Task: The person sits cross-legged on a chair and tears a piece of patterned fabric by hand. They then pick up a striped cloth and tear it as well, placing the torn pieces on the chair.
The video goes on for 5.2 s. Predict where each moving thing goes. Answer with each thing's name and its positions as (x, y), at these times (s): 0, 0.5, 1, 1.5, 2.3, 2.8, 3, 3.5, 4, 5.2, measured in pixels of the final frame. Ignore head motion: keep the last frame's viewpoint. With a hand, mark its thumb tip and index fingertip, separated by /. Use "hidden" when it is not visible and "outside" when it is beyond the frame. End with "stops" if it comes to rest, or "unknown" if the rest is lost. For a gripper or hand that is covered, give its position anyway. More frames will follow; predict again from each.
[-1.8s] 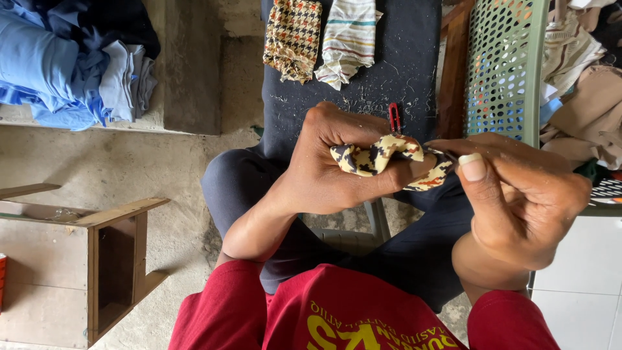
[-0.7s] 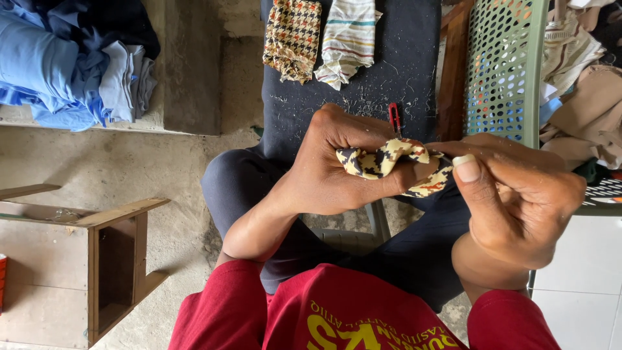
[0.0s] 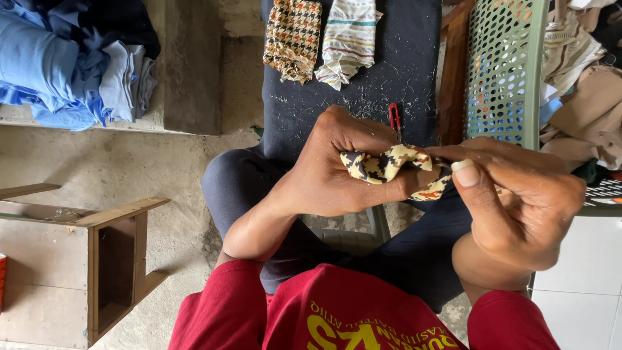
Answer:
cream houndstooth fabric piece: (395, 163) (395, 163) (392, 161) (409, 156) (410, 110) (377, 131) (393, 128) (420, 163) (432, 180) (454, 215)
black and white thread snips: (443, 162) (445, 162) (494, 158) (545, 161) (570, 96) (443, 118) (473, 115) (514, 140) (549, 207) (512, 222)
left hand: (430, 176)/(421, 177) (429, 175)/(421, 178) (412, 154)/(407, 164) (389, 144)/(393, 120) (365, 99)/(339, 11) (390, 141)/(420, 65) (395, 151)/(415, 67) (417, 153)/(417, 153) (464, 194)/(470, 179) (494, 230)/(489, 202)
right hand: (460, 160)/(442, 153) (462, 158)/(456, 171) (422, 168)/(436, 163) (468, 160)/(503, 148) (496, 85)/(505, 79) (391, 146)/(423, 149) (406, 135)/(438, 137) (444, 153)/(467, 131) (467, 182)/(542, 196) (535, 222)/(492, 258)

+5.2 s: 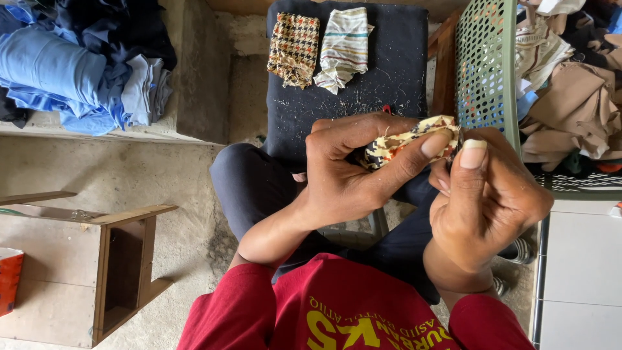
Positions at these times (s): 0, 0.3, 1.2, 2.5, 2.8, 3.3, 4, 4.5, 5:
cream houndstooth fabric piece: (408, 141) (409, 140) (402, 135) (399, 143) (399, 143) (400, 144) (402, 146) (397, 142) (400, 156)
black and white thread snips: (459, 151) (460, 149) (456, 143) (428, 164) (428, 164) hidden hidden (454, 140) (479, 159)
left hand: (439, 148)/(434, 127) (436, 146)/(434, 127) (429, 136)/(428, 125) (408, 136)/(409, 123) (410, 138)/(410, 125) (410, 141)/(412, 124) (411, 140)/(413, 127) (412, 131)/(412, 131) (411, 154)/(430, 138)
right hand: (472, 143)/(449, 189) (476, 139)/(452, 185) (477, 140)/(456, 177) (429, 179)/(443, 184) (430, 177)/(442, 180) (432, 170)/(454, 178) (437, 169)/(457, 176) (454, 153)/(456, 135) (419, 149)/(442, 126)

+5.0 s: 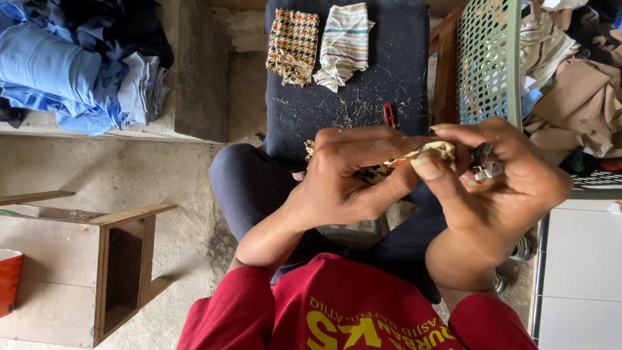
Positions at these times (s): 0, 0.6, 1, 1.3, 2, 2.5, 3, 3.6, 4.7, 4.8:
cream houndstooth fabric piece: (404, 159) (402, 159) (399, 153) (391, 145) (397, 146) (400, 151) (404, 149) (407, 148) stops
black and white thread snips: (486, 163) (495, 160) (505, 156) (529, 153) (447, 161) (445, 164) (441, 161) (446, 160) stops
left hand: (416, 158)/(436, 142) (416, 161)/(427, 151) (418, 150)/(422, 138) (408, 135)/(411, 128) (423, 143)/(426, 126) (421, 150)/(427, 133) (419, 153)/(426, 133) (422, 153)/(427, 133) (420, 158)/(431, 137) (419, 158)/(432, 137)
right hand: (423, 152)/(447, 128) (461, 128)/(450, 147) (477, 124)/(460, 143) (497, 119)/(480, 152) (451, 177)/(448, 155) (444, 174)/(451, 164) (443, 168)/(443, 153) (446, 167)/(444, 150) (448, 166)/(449, 155) (449, 165)/(450, 157)

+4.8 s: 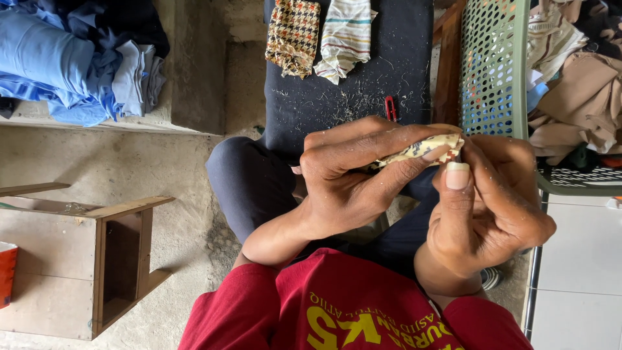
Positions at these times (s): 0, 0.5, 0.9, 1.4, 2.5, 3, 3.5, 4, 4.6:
cream houndstooth fabric piece: (419, 150) (422, 150) (423, 151) (425, 152) (425, 153) (407, 140) (416, 150) (417, 149) (411, 140)
black and white thread snips: (458, 158) (462, 154) (461, 156) (465, 152) (465, 152) (482, 135) (457, 148) (456, 149) (480, 139)
left hand: (428, 158)/(442, 136) (430, 158)/(444, 136) (430, 158)/(442, 138) (431, 158)/(447, 138) (431, 160)/(445, 136) (420, 146)/(428, 126) (427, 158)/(435, 132) (428, 158)/(438, 135) (424, 149)/(433, 126)
right hand: (457, 164)/(458, 156) (461, 165)/(460, 152) (460, 161)/(455, 145) (463, 162)/(461, 153) (463, 162)/(478, 161) (490, 128)/(483, 112) (457, 158)/(457, 140) (454, 155)/(459, 139) (488, 125)/(474, 119)

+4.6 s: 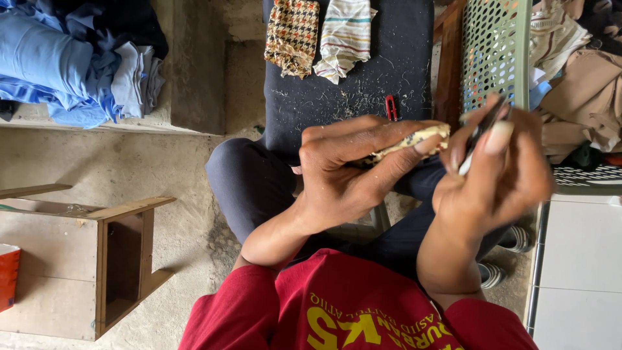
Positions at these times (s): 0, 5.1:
cream houndstooth fabric piece: (410, 141) (388, 6)
black and white thread snips: (481, 138) (411, 130)
right hand: (489, 125)/(474, 118) outside/(566, 8)

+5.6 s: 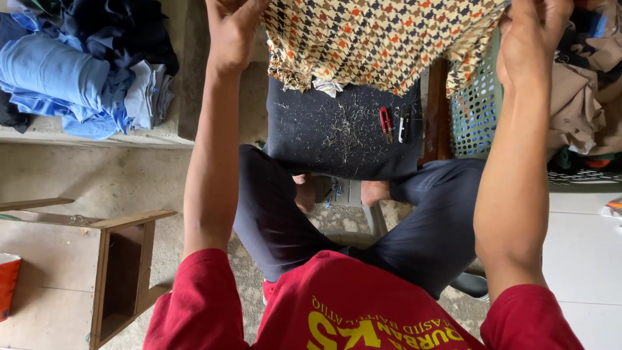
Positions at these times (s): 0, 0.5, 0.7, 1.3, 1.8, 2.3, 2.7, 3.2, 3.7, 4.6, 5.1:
cream houndstooth fabric piece: (379, 37) (379, 27) (379, 34) (359, 34) (358, 40) (357, 45) (358, 46) (360, 34) (360, 57) (356, 61) (362, 52)
right hand: outside outside outside outside outside/(503, 1) outside/(501, 1) (464, 6)/(478, 12) outside/(485, 22) outside/(445, 7) (391, 28)/(387, 20) (383, 36)/(395, 33)

